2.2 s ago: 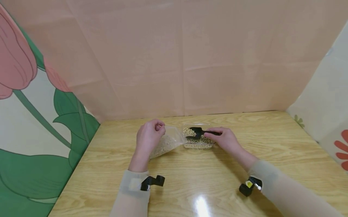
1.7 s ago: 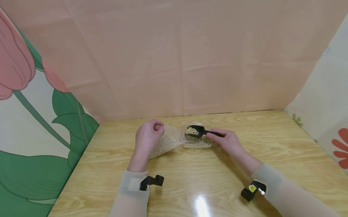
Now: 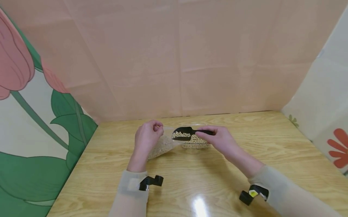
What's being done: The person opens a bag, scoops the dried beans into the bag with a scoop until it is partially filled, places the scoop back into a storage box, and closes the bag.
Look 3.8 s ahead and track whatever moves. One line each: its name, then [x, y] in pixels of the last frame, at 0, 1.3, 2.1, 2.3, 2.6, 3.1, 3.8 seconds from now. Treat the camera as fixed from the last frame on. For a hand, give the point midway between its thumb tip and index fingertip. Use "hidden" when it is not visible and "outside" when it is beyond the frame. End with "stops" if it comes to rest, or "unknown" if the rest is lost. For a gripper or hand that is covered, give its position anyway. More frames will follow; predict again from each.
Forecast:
black plastic scoop: [191, 133] [192, 131] [210, 127] [213, 126] [212, 129] [210, 133] hidden
right hand: [202, 132] [203, 131] [221, 127] [224, 126] [222, 128] [218, 131] unknown

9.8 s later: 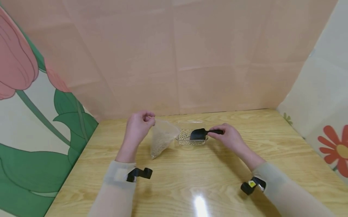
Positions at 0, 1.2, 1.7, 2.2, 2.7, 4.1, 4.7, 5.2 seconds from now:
clear plastic zip bag: [163, 137] [165, 137] [165, 137] [164, 137] [164, 137] [171, 141] stops
left hand: [160, 118] [162, 119] [163, 119] [165, 119] [164, 118] [163, 123] stops
right hand: [215, 133] [201, 128] [181, 129] [177, 132] [177, 133] [190, 128] [188, 126] [185, 129]

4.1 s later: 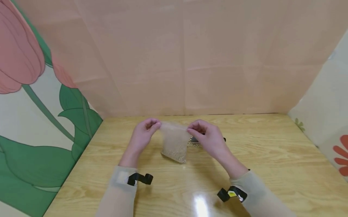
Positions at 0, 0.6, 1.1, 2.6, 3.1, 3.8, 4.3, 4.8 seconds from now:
left hand: [167, 124] [166, 124] [166, 126] [172, 128] [175, 129] [178, 130] [175, 129] [169, 128]
right hand: [195, 130] [192, 128] [190, 131] [187, 130] [183, 130] [179, 131] [183, 130] [188, 131]

